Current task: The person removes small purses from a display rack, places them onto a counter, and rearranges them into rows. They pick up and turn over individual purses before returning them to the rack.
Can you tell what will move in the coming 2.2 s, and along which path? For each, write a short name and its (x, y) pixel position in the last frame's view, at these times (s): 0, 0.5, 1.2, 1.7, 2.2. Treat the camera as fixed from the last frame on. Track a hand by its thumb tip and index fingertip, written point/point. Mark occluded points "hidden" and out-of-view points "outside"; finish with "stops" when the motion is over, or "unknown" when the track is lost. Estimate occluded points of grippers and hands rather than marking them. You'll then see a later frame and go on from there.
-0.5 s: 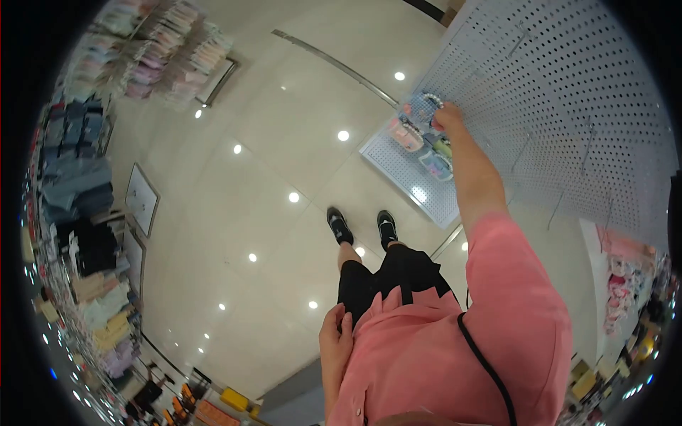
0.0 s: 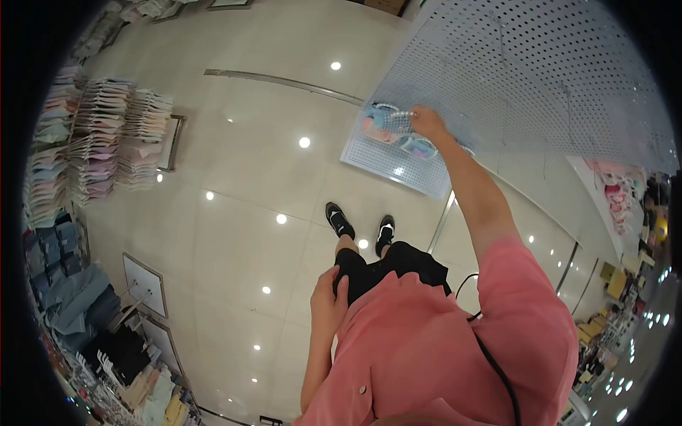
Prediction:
blue gingham purse with pearl handle: (397, 122) (424, 226) (556, 305) (639, 264) (656, 191)
left hand: (346, 278)/(337, 267) (371, 223)/(363, 217) (548, 271)/(543, 282) (604, 241)/(596, 249) (604, 202)/(598, 204)
right hand: (411, 116)/(414, 116) (446, 235)/(448, 229) (580, 313)/(581, 314) (641, 268)/(641, 274) (664, 194)/(663, 194)

